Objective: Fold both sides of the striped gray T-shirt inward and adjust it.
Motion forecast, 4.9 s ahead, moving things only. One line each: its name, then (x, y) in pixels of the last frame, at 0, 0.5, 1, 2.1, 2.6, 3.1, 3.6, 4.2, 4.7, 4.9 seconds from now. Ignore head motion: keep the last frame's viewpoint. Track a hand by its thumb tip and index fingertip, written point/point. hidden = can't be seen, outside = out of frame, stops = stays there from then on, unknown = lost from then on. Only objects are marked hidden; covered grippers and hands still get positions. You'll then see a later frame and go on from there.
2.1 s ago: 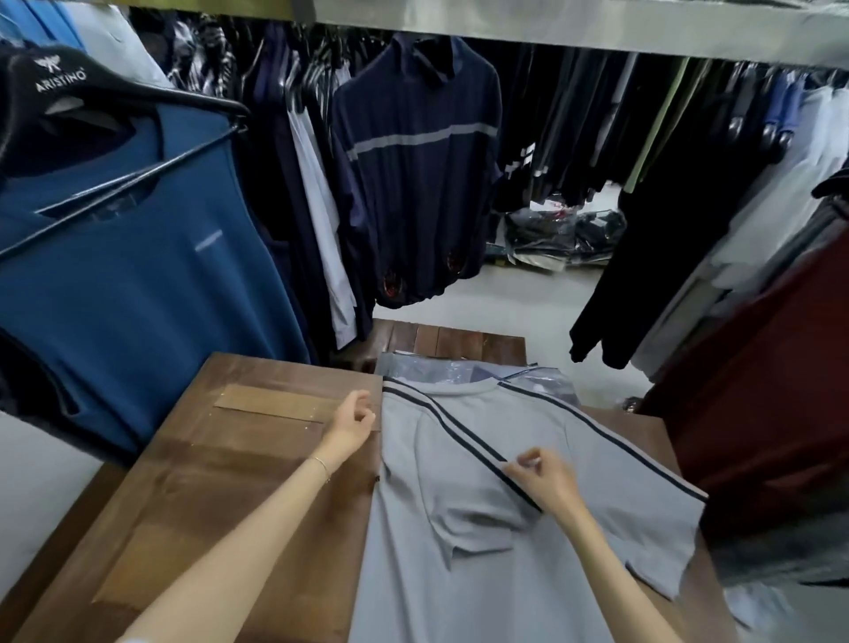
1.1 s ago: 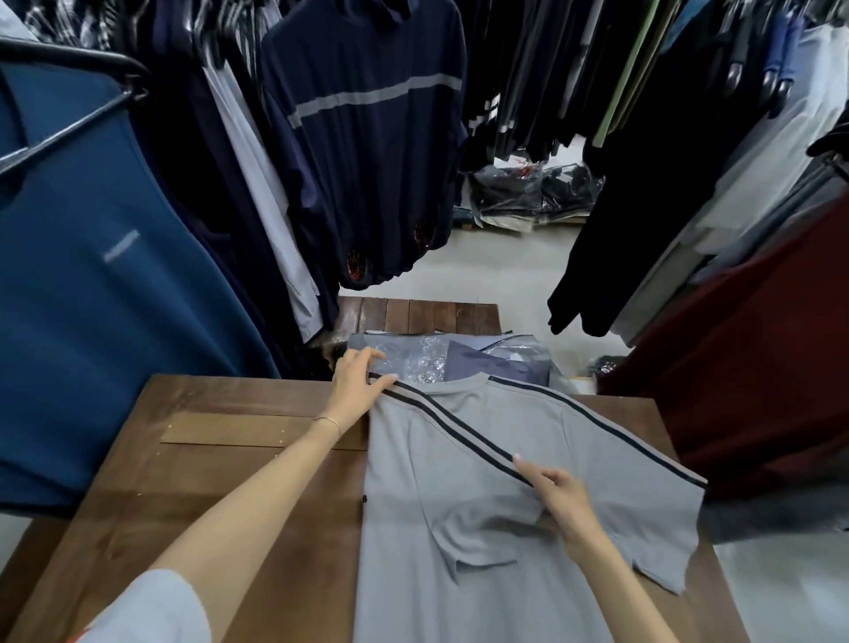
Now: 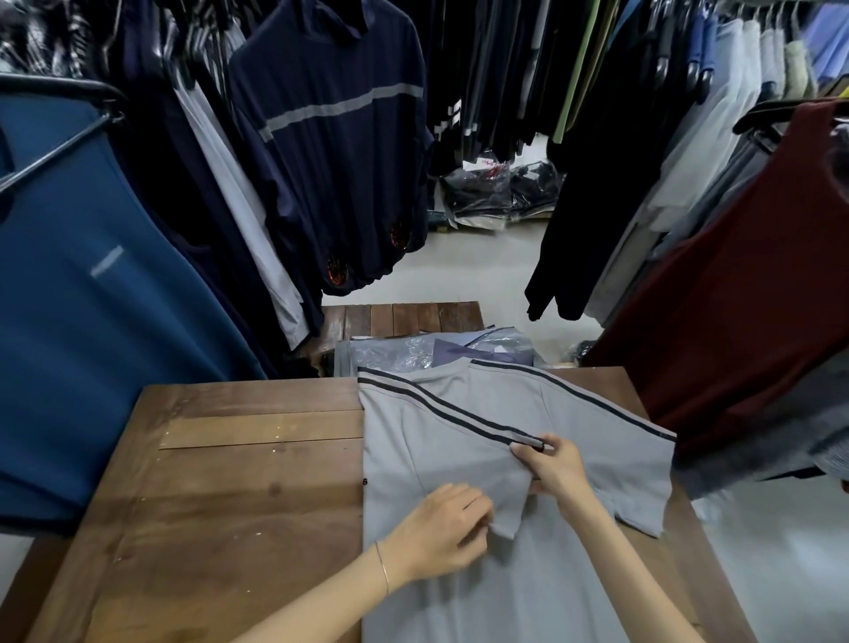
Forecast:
gray T-shirt with black stripes: (491, 517) (489, 519) (495, 516) (494, 520) (496, 514) (496, 518) (509, 514) (508, 516) (448, 573) (444, 567)
left hand: (482, 528)/(484, 522) (408, 440)/(387, 402) (418, 383)/(427, 401) (439, 399)/(439, 390) (431, 436)/(423, 392) (426, 414)/(413, 376) (560, 407)/(578, 395) (584, 389)/(577, 392) (453, 349)/(462, 363) (402, 385)/(412, 382)
right hand: (511, 452)/(519, 451) (516, 471)/(523, 470) (499, 471)/(507, 457) (450, 526)/(473, 539) (423, 507)/(436, 477) (483, 498)/(487, 467) (620, 604)/(638, 578) outside outside outside

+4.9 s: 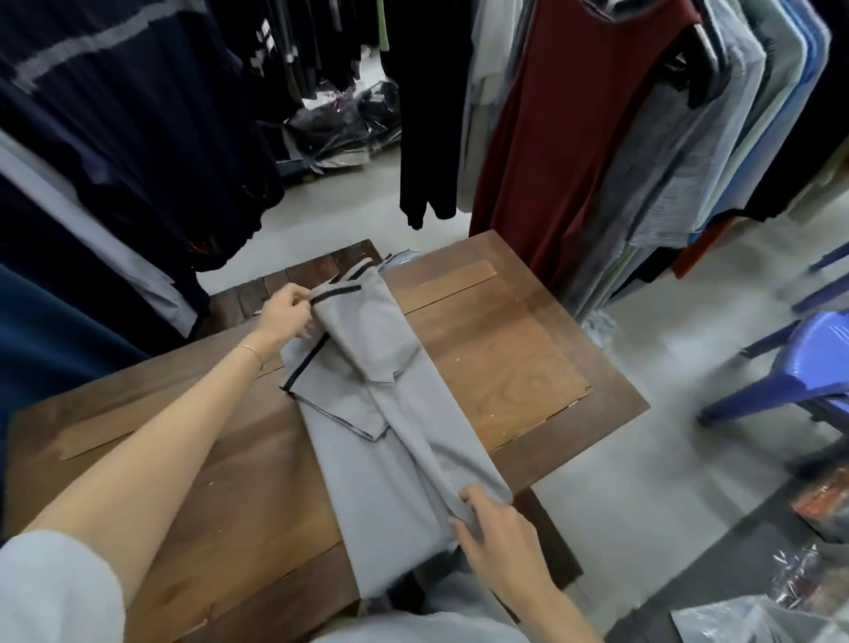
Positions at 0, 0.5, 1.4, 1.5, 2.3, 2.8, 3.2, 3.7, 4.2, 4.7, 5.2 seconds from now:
gray T-shirt with black stripes: (391, 431) (389, 444) (390, 448) (390, 446) (382, 415) (378, 405) (378, 404) (380, 409) (378, 407) stops
left hand: (300, 304)/(310, 301) (383, 432)/(411, 420) (377, 427)/(389, 432) (377, 410)/(386, 413) (321, 327)/(308, 342) (323, 320)/(297, 333) (397, 383)/(371, 376) (354, 408)/(356, 391) (361, 417)/(361, 409) (374, 360)/(340, 337) (378, 345)/(327, 312)
right hand: (452, 513)/(459, 501) (459, 551)/(468, 551) (449, 549)/(450, 549) (448, 525)/(451, 532) (401, 298)/(396, 298) (379, 283)/(366, 268) (336, 314)/(343, 305) (366, 303)/(373, 297) (310, 321)/(322, 318) (351, 319)/(348, 315) (346, 319)/(347, 305)

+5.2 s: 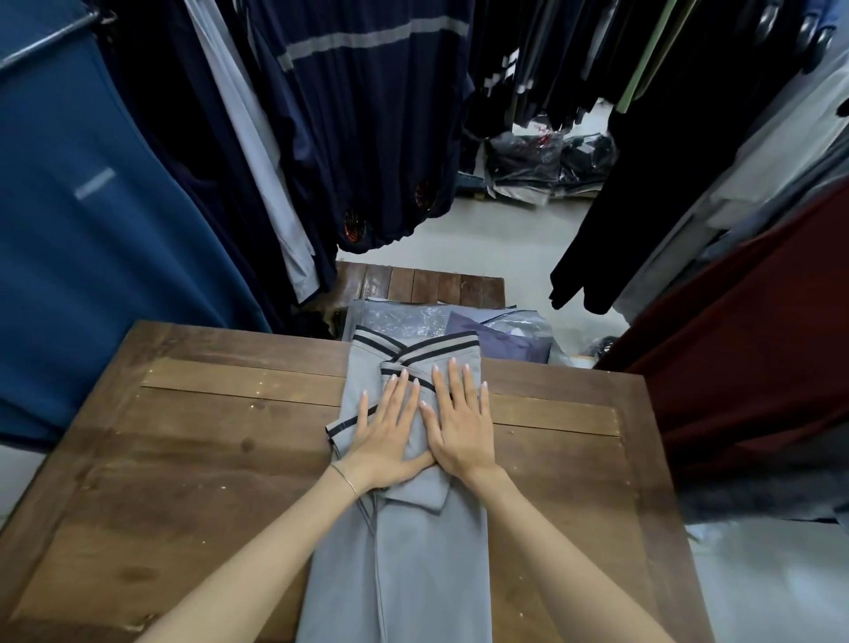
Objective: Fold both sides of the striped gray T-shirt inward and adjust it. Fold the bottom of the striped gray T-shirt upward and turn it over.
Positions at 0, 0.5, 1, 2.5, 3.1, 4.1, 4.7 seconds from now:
gray T-shirt with black stripes: (406, 501) (405, 487) (402, 539) (395, 610) (394, 601) (393, 617) outside
left hand: (442, 448)/(413, 378) (442, 414)/(414, 354) (413, 525)/(406, 464) outside outside outside outside
right hand: (428, 396)/(438, 375) (434, 370)/(441, 340) (429, 514)/(435, 468) outside outside outside outside

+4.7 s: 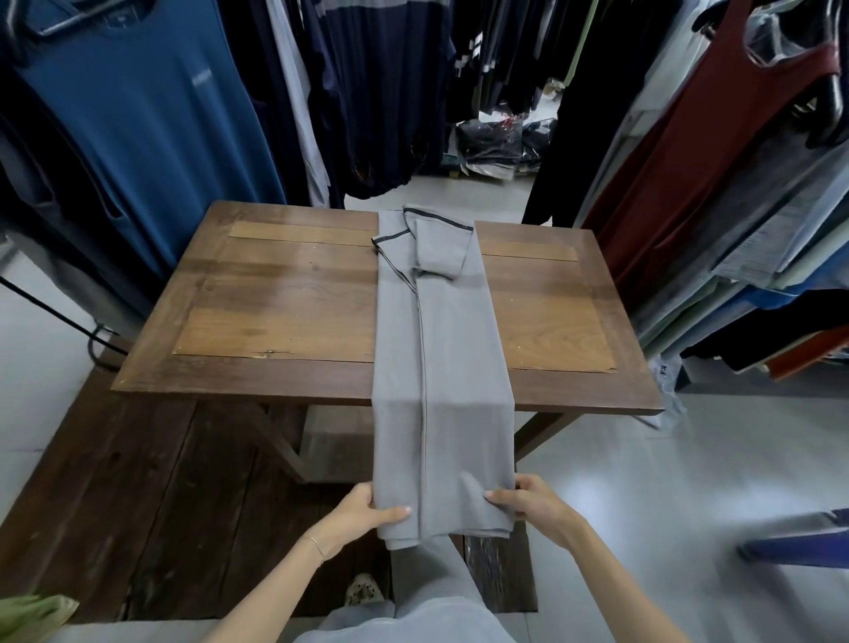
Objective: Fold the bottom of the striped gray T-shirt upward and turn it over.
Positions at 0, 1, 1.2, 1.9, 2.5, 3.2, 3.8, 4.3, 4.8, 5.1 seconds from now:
gray T-shirt with black stripes: (438, 369) (439, 308) (437, 308) (439, 307) (434, 313) (431, 320) stops
left hand: (412, 513)/(404, 488) (350, 294)/(375, 310) (368, 365)/(375, 373) (381, 376)/(382, 383) (376, 400)/(382, 401) (369, 414)/(372, 411) (372, 409)/(375, 410) (366, 421)/(370, 422) (363, 425)/(365, 421) (424, 420)/(425, 414)
right hand: (484, 494)/(482, 489) (552, 303)/(527, 328) (523, 369)/(518, 377) (496, 382)/(493, 392) (488, 397)/(483, 403) (491, 408)/(484, 419) (497, 404)/(488, 412) (498, 414)/(490, 424) (495, 420)/(496, 422) (495, 423)/(500, 423)

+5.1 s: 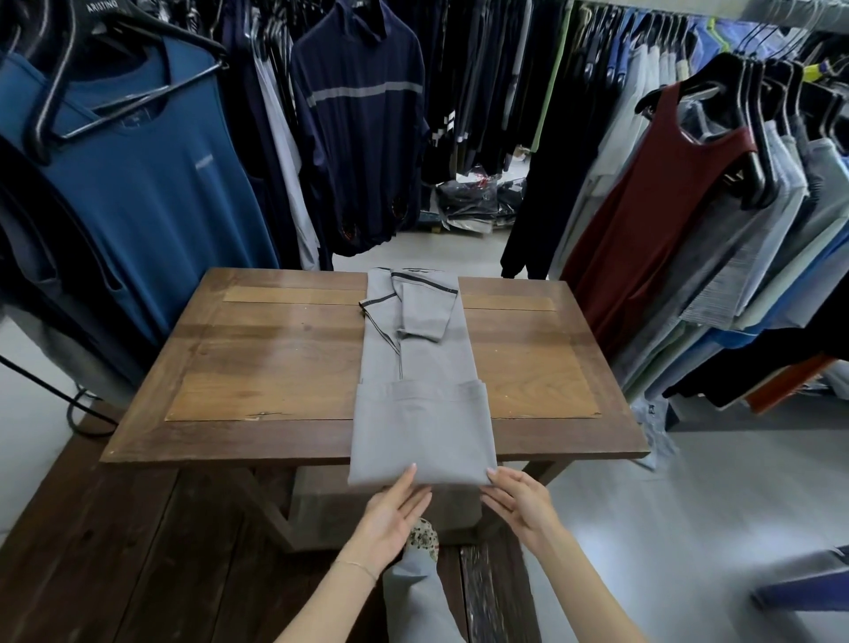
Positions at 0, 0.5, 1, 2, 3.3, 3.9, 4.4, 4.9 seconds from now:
left hand: (417, 476)/(418, 470) (422, 467)/(423, 462) (419, 471)/(416, 464) (413, 514)/(423, 434) (354, 361)/(364, 372) (358, 390)/(352, 400) (360, 402)/(349, 424) (351, 421)/(343, 426)
right hand: (487, 476)/(492, 475) (428, 517)/(422, 429) (498, 515)/(477, 439) (451, 511)/(436, 453) (486, 367)/(478, 380) (474, 398)/(480, 411) (474, 408)/(481, 415) (471, 429)/(475, 451)

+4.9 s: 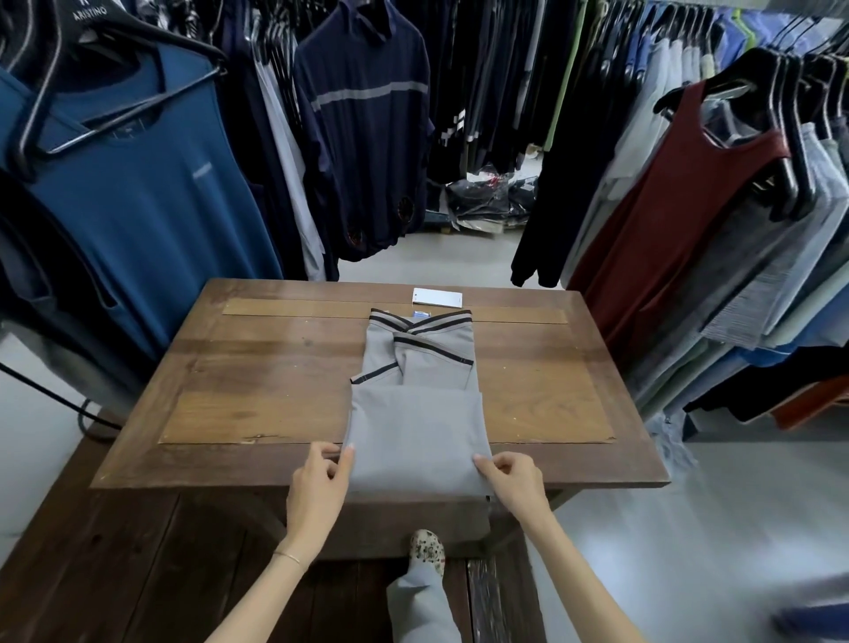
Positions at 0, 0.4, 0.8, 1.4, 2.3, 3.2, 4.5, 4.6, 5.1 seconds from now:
gray T-shirt with black stripes: (418, 407) (418, 388) (417, 389) (418, 395) (415, 392) (419, 412) (416, 372) (416, 367) (414, 376)
left hand: (349, 447)/(341, 451) (355, 422)/(348, 446) (352, 429)/(352, 447) (342, 428)/(338, 431) (364, 410)/(356, 378) (349, 507)/(390, 441) (359, 328)/(367, 340) (362, 322)/(371, 332) (367, 332)/(359, 339)
right hand: (476, 456)/(481, 478) (473, 432)/(481, 448) (482, 434)/(483, 455) (487, 422)/(498, 432) (463, 408)/(473, 382) (475, 531)/(445, 455) (469, 340)/(477, 360) (465, 330)/(472, 350) (468, 340)/(477, 340)

